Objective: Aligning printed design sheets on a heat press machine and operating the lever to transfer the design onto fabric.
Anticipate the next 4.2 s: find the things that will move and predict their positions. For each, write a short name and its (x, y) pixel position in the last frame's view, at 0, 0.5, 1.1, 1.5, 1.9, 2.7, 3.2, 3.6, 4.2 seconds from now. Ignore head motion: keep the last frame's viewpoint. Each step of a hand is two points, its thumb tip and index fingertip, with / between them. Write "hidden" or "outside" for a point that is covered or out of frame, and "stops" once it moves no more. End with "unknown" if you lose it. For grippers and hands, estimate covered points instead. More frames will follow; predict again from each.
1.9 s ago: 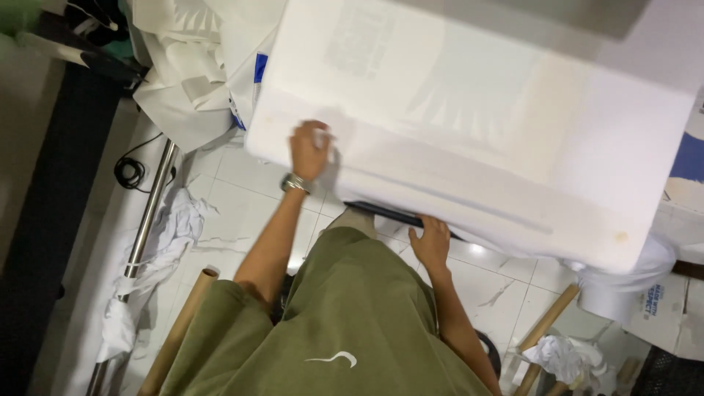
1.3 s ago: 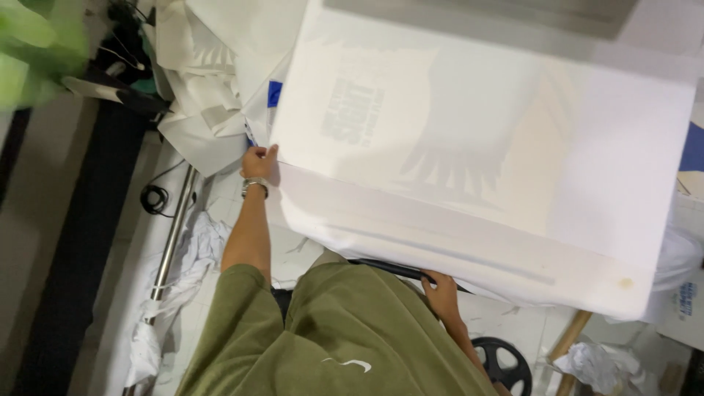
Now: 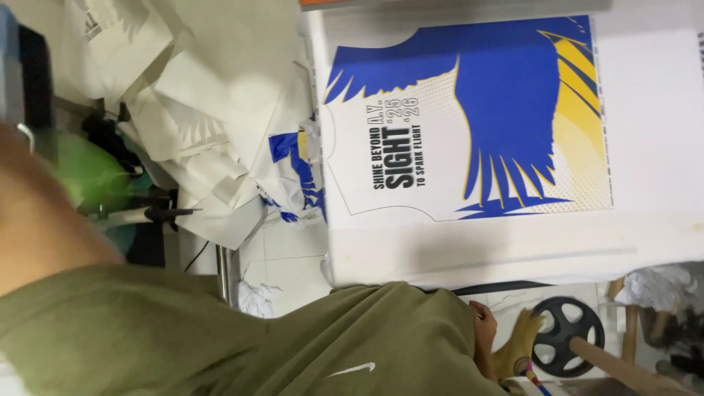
long white fabric with blue and yellow jersey prints: (468, 121) (468, 121) (451, 126) (452, 131) (423, 116) (346, 151) (302, 152) (305, 155) (284, 156)
right hand: (473, 308)/(470, 303) (480, 293)/(478, 288) (500, 216)/(502, 215) (315, 80)/(316, 79) (290, 47)/(292, 43) (271, 49)/(273, 45) (273, 61)/(275, 62) (262, 58)/(263, 56) (240, 74)/(240, 73)

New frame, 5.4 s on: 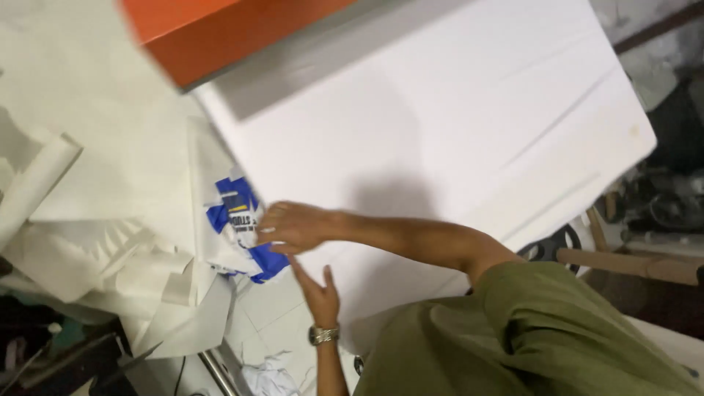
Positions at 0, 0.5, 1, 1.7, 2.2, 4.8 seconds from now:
long white fabric with blue and yellow jersey prints: (407, 143) (456, 113) (473, 104) (498, 104) (501, 108) (429, 114)
left hand: (327, 269)/(292, 259) (429, 236)/(408, 230) (556, 190)/(538, 167) (518, 192)/(506, 176) (431, 260)/(405, 251) unknown
right hand: (271, 247)/(258, 239) (647, 83)/(648, 77) (617, 74)/(618, 73) (645, 102)/(651, 96) (497, 213)/(490, 206) outside

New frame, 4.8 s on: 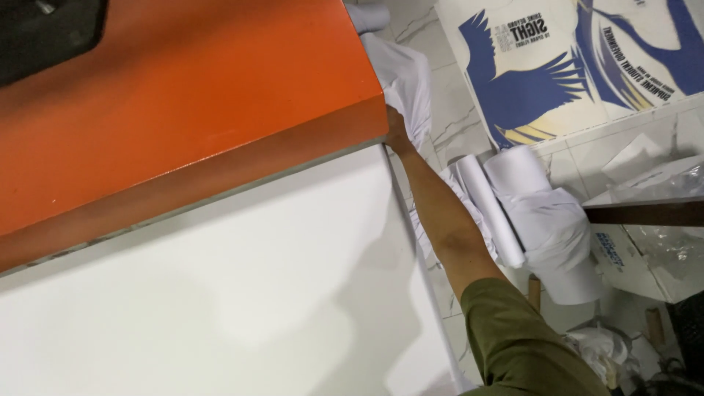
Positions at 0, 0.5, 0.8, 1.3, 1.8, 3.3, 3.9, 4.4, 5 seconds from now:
long white fabric with blue and yellow jersey prints: (231, 297) (221, 295) (245, 306) (182, 343) stops
right hand: (388, 102)/(382, 108) (386, 121)/(382, 118) (414, 122)/(411, 116) outside outside outside outside outside outside

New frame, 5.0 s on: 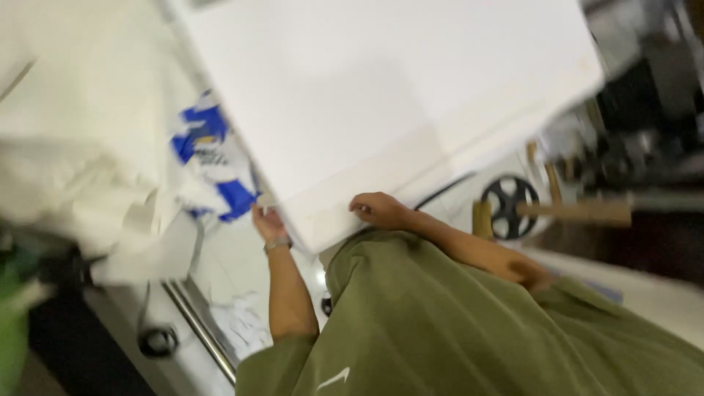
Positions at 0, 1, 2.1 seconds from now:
left hand: (258, 199)/(269, 193) (327, 276)/(307, 278) outside
right hand: (357, 213)/(352, 208) (462, 183)/(455, 180) (325, 244)/(330, 239)

